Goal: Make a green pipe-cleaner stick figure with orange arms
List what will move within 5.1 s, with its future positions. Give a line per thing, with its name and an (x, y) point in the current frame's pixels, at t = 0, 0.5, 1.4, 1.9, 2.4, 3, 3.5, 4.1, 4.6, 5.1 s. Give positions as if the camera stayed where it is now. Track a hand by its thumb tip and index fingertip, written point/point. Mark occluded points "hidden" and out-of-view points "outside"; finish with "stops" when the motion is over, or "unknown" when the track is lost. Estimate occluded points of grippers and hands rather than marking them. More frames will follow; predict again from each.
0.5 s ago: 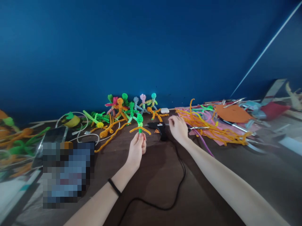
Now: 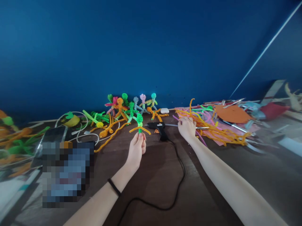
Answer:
green pipe-cleaner figure with orange arms: (140, 129) (140, 129) (139, 131) (138, 131) (143, 134) (143, 134) (144, 134) (148, 138) (156, 151) (157, 157)
purple pipe cleaner: (198, 134) (195, 133) (218, 112) (149, 136) (149, 134) (182, 132) (183, 132) (185, 132) (156, 141) (155, 145)
left hand: (145, 132)/(144, 140) (144, 132)/(144, 140) (142, 133)/(144, 136) (142, 134)/(141, 134) (143, 134)/(143, 136) (143, 132)/(145, 136) (144, 132)/(145, 137) (149, 135)/(147, 139) (159, 148)/(159, 152) (160, 155)/(160, 160)
right hand: (180, 121)/(177, 121) (182, 119)/(177, 109) (199, 102)/(187, 93) (154, 138)/(153, 137) (151, 136)/(150, 133) (151, 135)/(151, 133) (153, 136)/(154, 135) (153, 137)/(154, 136) (158, 142)/(156, 143) (157, 142)/(157, 146)

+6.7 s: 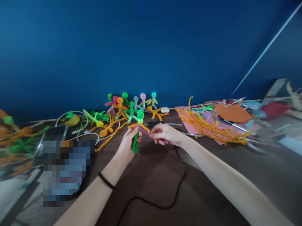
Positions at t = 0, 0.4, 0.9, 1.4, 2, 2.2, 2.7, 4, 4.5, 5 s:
green pipe-cleaner figure with orange arms: (138, 131) (144, 133) (152, 144) (156, 145) (149, 137) (152, 140) (155, 151) (145, 139) (142, 134) (142, 133)
purple pipe cleaner: (146, 132) (152, 134) (155, 138) (157, 137) (152, 136) (155, 137) (158, 140) (147, 136) (146, 134) (147, 133)
left hand: (141, 128)/(138, 130) (145, 131)/(143, 136) (155, 141)/(154, 144) (158, 143)/(156, 145) (153, 137)/(151, 138) (155, 139)/(154, 141) (159, 148)/(158, 150) (148, 136)/(148, 138) (142, 132)/(143, 132) (145, 130)/(143, 132)
right hand: (149, 136)/(152, 137) (152, 133)/(154, 134) (158, 135)/(155, 137) (158, 135)/(157, 137) (158, 143)/(159, 146) (160, 140)/(160, 142) (160, 137)/(159, 139) (149, 137)/(151, 141) (149, 137)/(153, 141) (149, 139)/(154, 141)

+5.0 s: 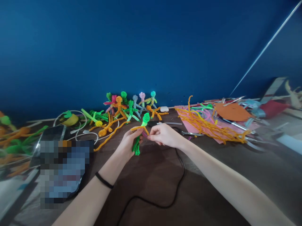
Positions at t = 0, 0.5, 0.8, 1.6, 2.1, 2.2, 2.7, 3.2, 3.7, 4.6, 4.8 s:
green pipe-cleaner figure with orange arms: (141, 132) (134, 130) (138, 130) (142, 132) (140, 130) (140, 129) (143, 129) (144, 128) (144, 129) (141, 130) (141, 130)
purple pipe cleaner: (146, 132) (145, 128) (149, 127) (146, 128) (142, 128) stops
left hand: (144, 130)/(142, 131) (138, 125)/(136, 127) (140, 127)/(139, 129) (143, 128)/(143, 128) (144, 128)/(142, 128) (142, 127)/(142, 129) (145, 130)/(145, 129) (146, 131)/(147, 132) (145, 133)/(146, 137) (141, 129)/(141, 135) (139, 129)/(142, 134)
right hand: (148, 138)/(153, 141) (149, 132)/(151, 134) (153, 128)/(155, 129) (152, 128)/(153, 130) (150, 131)/(152, 133) (149, 132)/(151, 134) (150, 131)/(149, 133) (149, 134)/(148, 134) (147, 135)/(147, 136) (145, 133)/(144, 132) (145, 132)/(147, 132)

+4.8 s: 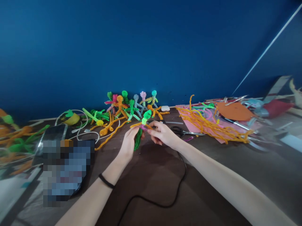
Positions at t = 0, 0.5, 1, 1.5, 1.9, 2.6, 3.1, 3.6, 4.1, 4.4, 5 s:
purple pipe cleaner: (143, 128) (144, 128) (144, 129) (187, 143) (185, 142) (145, 130) (146, 130) stops
left hand: (140, 128)/(143, 133) (143, 131)/(144, 128) (144, 131)/(145, 131) (145, 133)/(146, 134) (145, 131)/(146, 136) (147, 131)/(145, 133) (144, 133)/(146, 134) (146, 132)/(145, 136) (150, 133)/(147, 137) (150, 134)/(148, 138) (146, 134)/(144, 132)

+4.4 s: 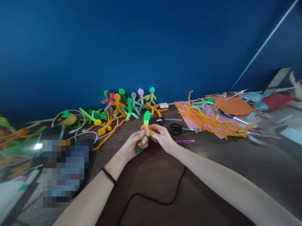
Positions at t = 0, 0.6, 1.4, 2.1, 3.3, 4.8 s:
left hand: (147, 132)/(146, 136) (143, 132)/(142, 131) (145, 131)/(145, 135) (145, 131)/(145, 130) (147, 135)/(145, 137) (142, 129)/(142, 129)

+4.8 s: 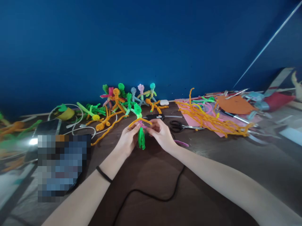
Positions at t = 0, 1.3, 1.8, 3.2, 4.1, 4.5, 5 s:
left hand: (142, 124)/(141, 125) (144, 126)/(145, 130) (145, 126)/(147, 131) (146, 127)/(144, 134) (145, 127)/(144, 130) (144, 126)/(141, 131) (144, 131)/(141, 135)
right hand: (146, 129)/(149, 125) (148, 127)/(150, 127) (147, 129)/(146, 125) (147, 131)/(141, 128) (148, 128)/(143, 122) (148, 128)/(142, 120) (146, 129)/(138, 127)

